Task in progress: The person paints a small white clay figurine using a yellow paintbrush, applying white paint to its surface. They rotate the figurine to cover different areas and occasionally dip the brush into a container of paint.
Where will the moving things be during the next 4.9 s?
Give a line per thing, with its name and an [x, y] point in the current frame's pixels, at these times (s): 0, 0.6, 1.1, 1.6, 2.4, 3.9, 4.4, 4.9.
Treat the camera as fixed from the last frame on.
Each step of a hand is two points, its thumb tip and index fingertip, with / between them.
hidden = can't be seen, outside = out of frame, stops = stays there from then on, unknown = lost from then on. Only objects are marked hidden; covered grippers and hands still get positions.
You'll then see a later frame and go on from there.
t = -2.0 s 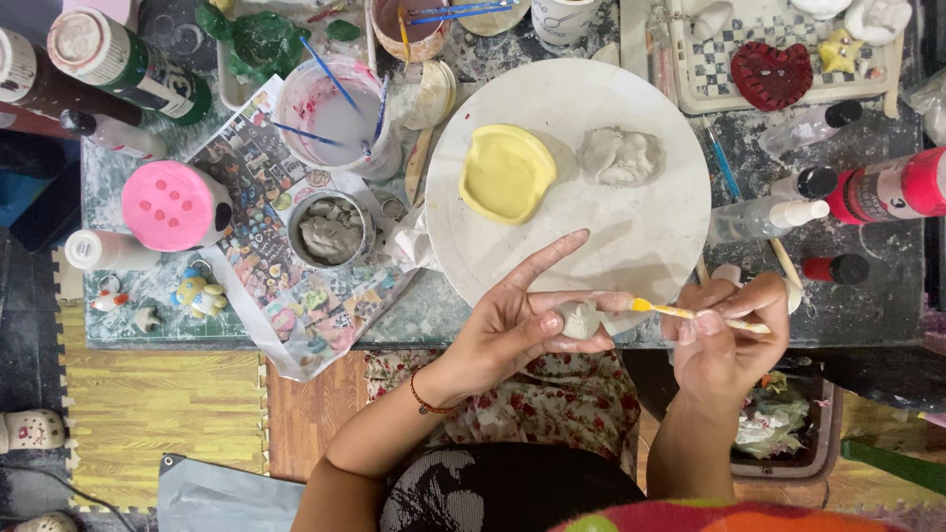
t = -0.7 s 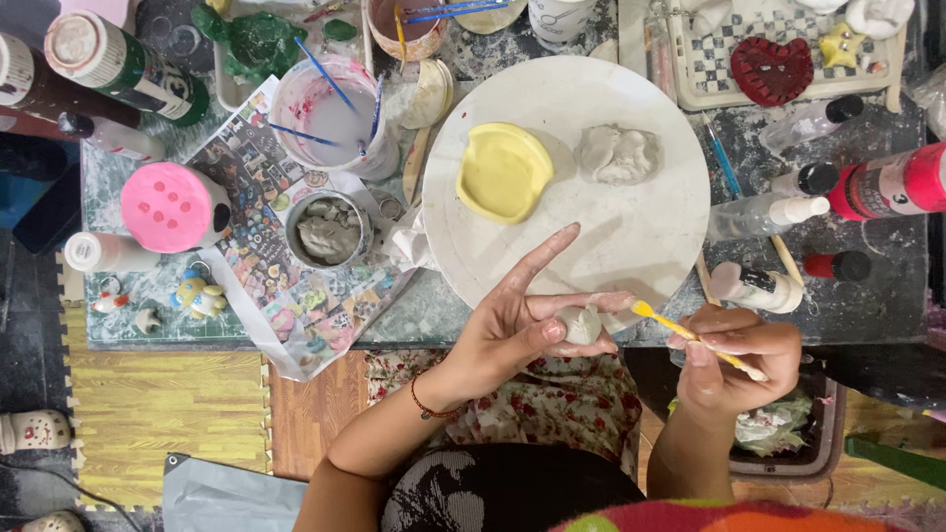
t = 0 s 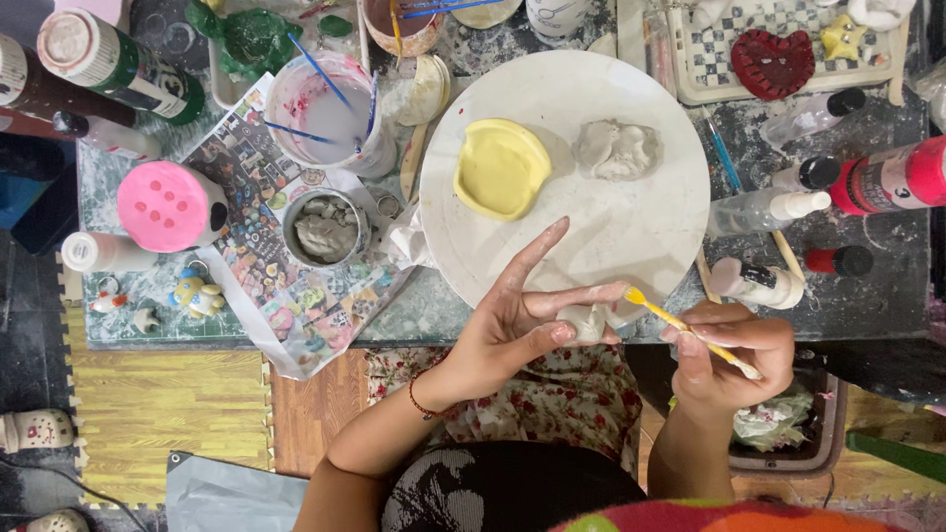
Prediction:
small grey-white clay figurine: [584, 322] [593, 316] [582, 323] [582, 328] [578, 304] [557, 289] stops
yellow brush-like sculpting tool: [692, 332] [687, 316] [663, 334] [670, 341] [654, 366] [666, 291] [662, 191] [644, 206]
left hand: [566, 325]/[561, 223] [582, 331]/[554, 221] [569, 320]/[566, 218] [566, 320]/[580, 226] [571, 318]/[558, 214] [568, 314]/[534, 219] [572, 317]/[560, 218] [570, 325]/[567, 231]
right hand: [688, 329]/[718, 327] [689, 316]/[706, 313] [688, 330]/[687, 323] [691, 340]/[700, 330] [651, 375]/[672, 364] [648, 287]/[674, 272] [619, 201]/[633, 163] [621, 198]/[624, 170]

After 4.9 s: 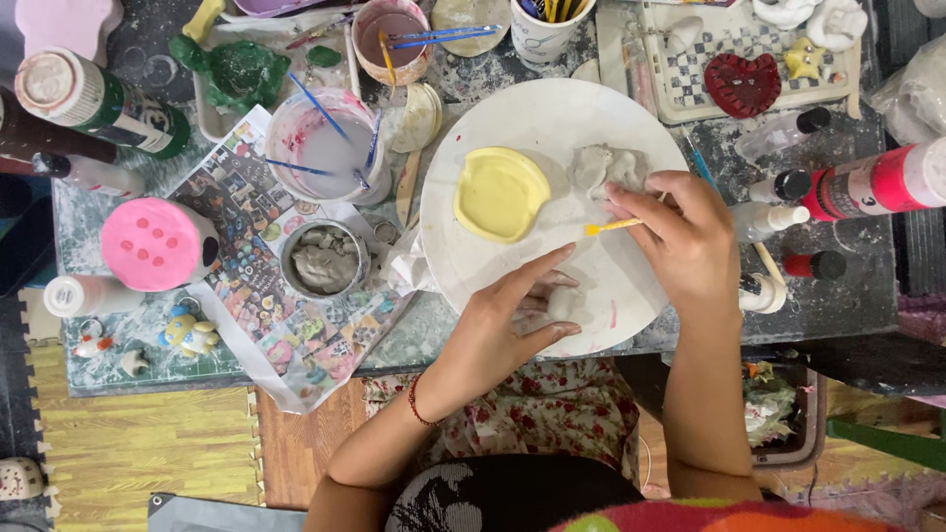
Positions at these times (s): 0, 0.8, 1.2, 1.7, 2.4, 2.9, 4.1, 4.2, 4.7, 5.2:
yellow brush-like sculpting tool: [636, 222] [662, 252] [673, 273] [675, 268] [670, 262] [681, 212] [661, 277] [667, 298] [655, 338] [649, 347]
left hand: [572, 337]/[567, 248] [572, 327]/[571, 252] [575, 326]/[573, 255] [576, 328]/[577, 257] [582, 329]/[581, 256] [581, 337]/[585, 263] stops
right hand: [613, 215]/[616, 189] [621, 243]/[630, 231] [616, 260]/[630, 245] [643, 246]/[643, 250] [625, 241]/[634, 232] [645, 199]/[661, 189] [624, 263]/[632, 253] [616, 278]/[628, 271] [597, 321]/[615, 306] [598, 329]/[619, 311]

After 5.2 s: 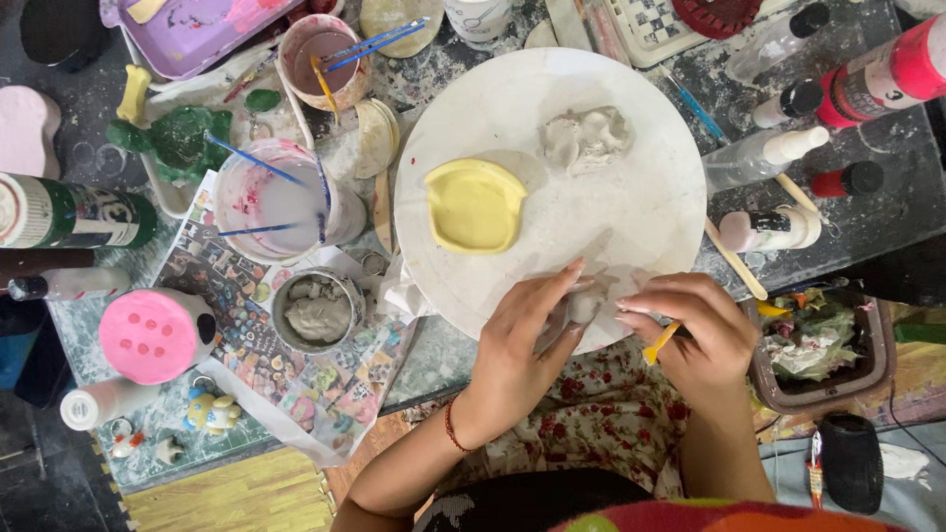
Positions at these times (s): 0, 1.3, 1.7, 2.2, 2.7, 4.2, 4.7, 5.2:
yellow brush-like sculpting tool: [674, 327] [684, 307] [717, 296] [712, 338] [642, 377] [649, 374] [642, 363] [670, 248]
right hand: [615, 316]/[632, 295] [650, 289]/[646, 264] [718, 309]/[714, 298] [712, 346]/[682, 332] [628, 368]/[636, 365] [635, 361]/[651, 373] [633, 356]/[656, 367] [660, 258]/[670, 248]

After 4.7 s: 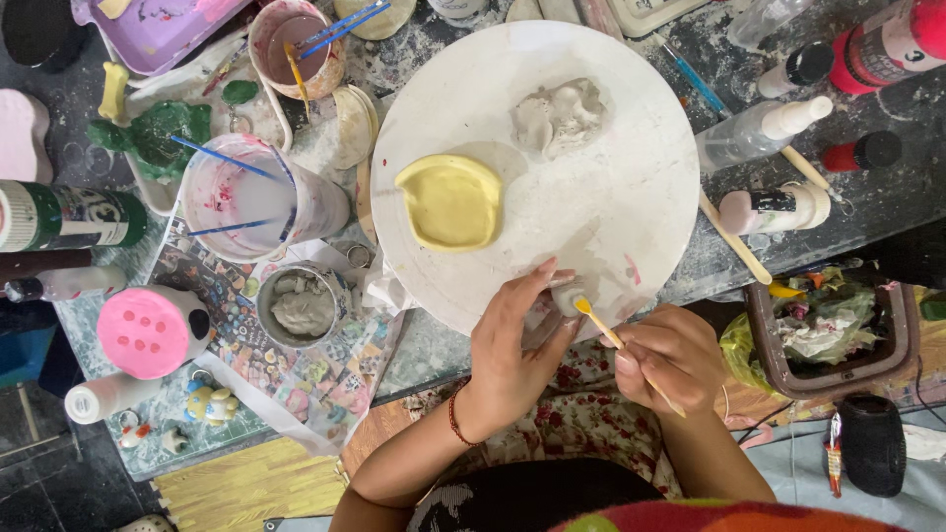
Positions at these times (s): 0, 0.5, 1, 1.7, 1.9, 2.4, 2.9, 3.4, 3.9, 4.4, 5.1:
small grey-white clay figurine: [569, 297] [574, 297] [580, 309] [579, 309] [581, 309] [582, 307] [582, 306] [581, 305] [583, 309] [588, 313] [590, 314]
yellow brush-like sculpting tool: [630, 356] [660, 234] [640, 208] stops
left hand: [572, 320]/[552, 264] [578, 321]/[552, 263] [579, 332]/[569, 266] [579, 330]/[576, 272] [580, 330]/[573, 271] [584, 328]/[572, 265] [581, 323]/[571, 270] [583, 322]/[574, 268] [583, 324]/[574, 275] [587, 329]/[579, 278] [588, 333]/[579, 282]
right hand: [623, 348]/[649, 358] [652, 245]/[661, 234] [629, 285]/[636, 270] [599, 316]/[604, 298] [596, 322]/[603, 298] [604, 315]/[614, 295] [596, 310]/[613, 299] [599, 311]/[614, 296] [602, 319]/[618, 301] [604, 324]/[631, 297] [602, 324]/[620, 302]

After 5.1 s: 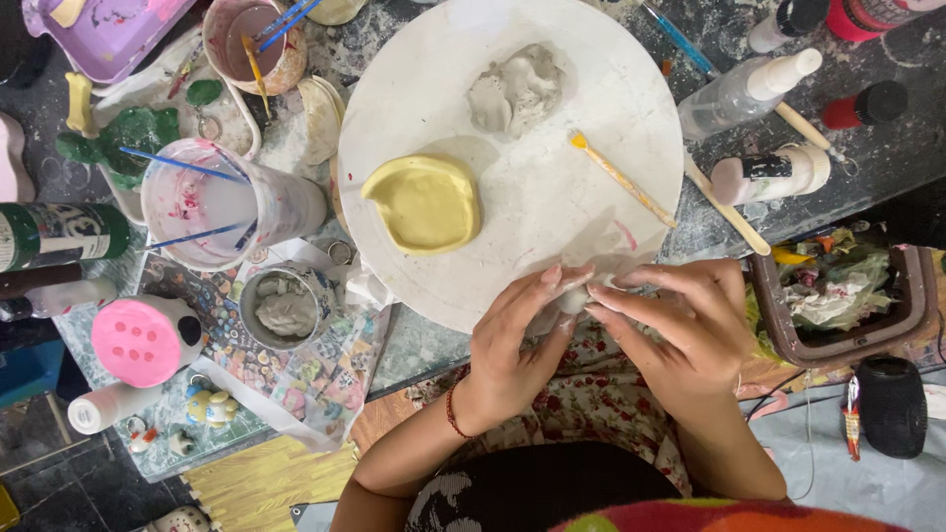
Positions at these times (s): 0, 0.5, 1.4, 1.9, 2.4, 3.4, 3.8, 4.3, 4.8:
small grey-white clay figurine: [575, 300] [577, 304] [583, 294] [580, 296] [558, 292] [565, 298] [564, 296] [558, 297] [556, 293]
yellow brush-like sculpting tool: [624, 179] [624, 179] [693, 234] [706, 284] [661, 329] [642, 339] [636, 332] [642, 343] [680, 309]
left hand: [576, 318]/[557, 269] [575, 324]/[557, 268] [583, 340]/[570, 267] [574, 331]/[541, 235] [564, 318]/[523, 230] [568, 327]/[533, 237] [568, 324]/[529, 246] [571, 321]/[522, 243] [579, 312]/[518, 243]
right hand: [589, 309]/[604, 286] [597, 329]/[607, 297] [692, 243]/[706, 232] [727, 288]/[725, 290] [662, 316]/[685, 304] [636, 331]/[671, 315] [631, 327]/[663, 314] [634, 332]/[665, 319] [635, 336]/[648, 309]

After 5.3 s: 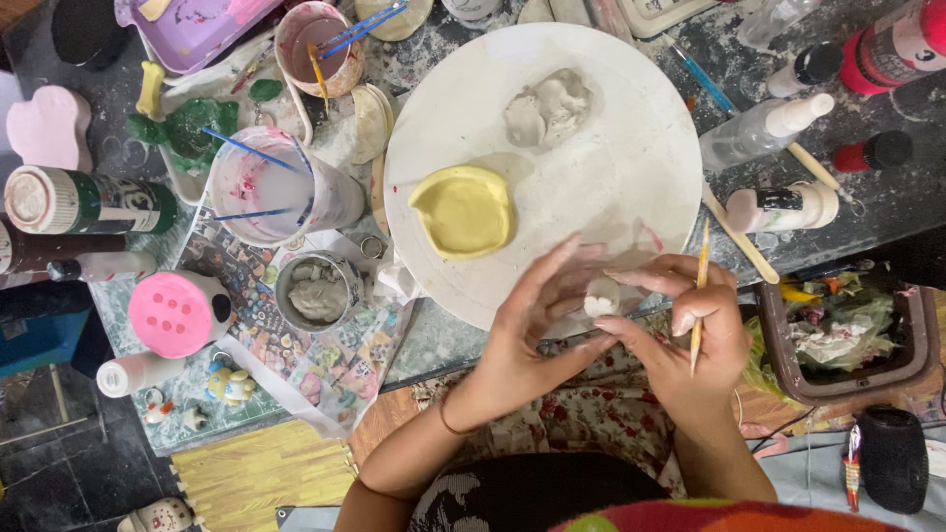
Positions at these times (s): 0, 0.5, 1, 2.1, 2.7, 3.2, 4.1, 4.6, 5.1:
small grey-white clay figurine: [602, 299] [601, 303] [588, 296] [594, 294] [602, 321] [602, 329] [603, 334] [592, 326] [582, 302]
yellow brush-like sculpting tool: [699, 299] [726, 320] [685, 341] [698, 335] [686, 254] [682, 260] [696, 262] [703, 279] [681, 352]
left hand: [601, 349]/[575, 244] [586, 329]/[593, 259] [589, 328]/[582, 239] [579, 309]/[588, 246] [582, 321]/[609, 301] [583, 324]/[613, 306] [586, 330]/[617, 313] [571, 303]/[618, 295] [548, 278]/[610, 273]
right hand: [600, 315]/[675, 316] [694, 334]/[683, 295] [692, 342]/[703, 329] [701, 325]/[713, 318] [697, 251]/[671, 256] [689, 257]/[669, 256] [700, 257]/[681, 257] [718, 274]/[701, 270] [665, 349]/[685, 342]

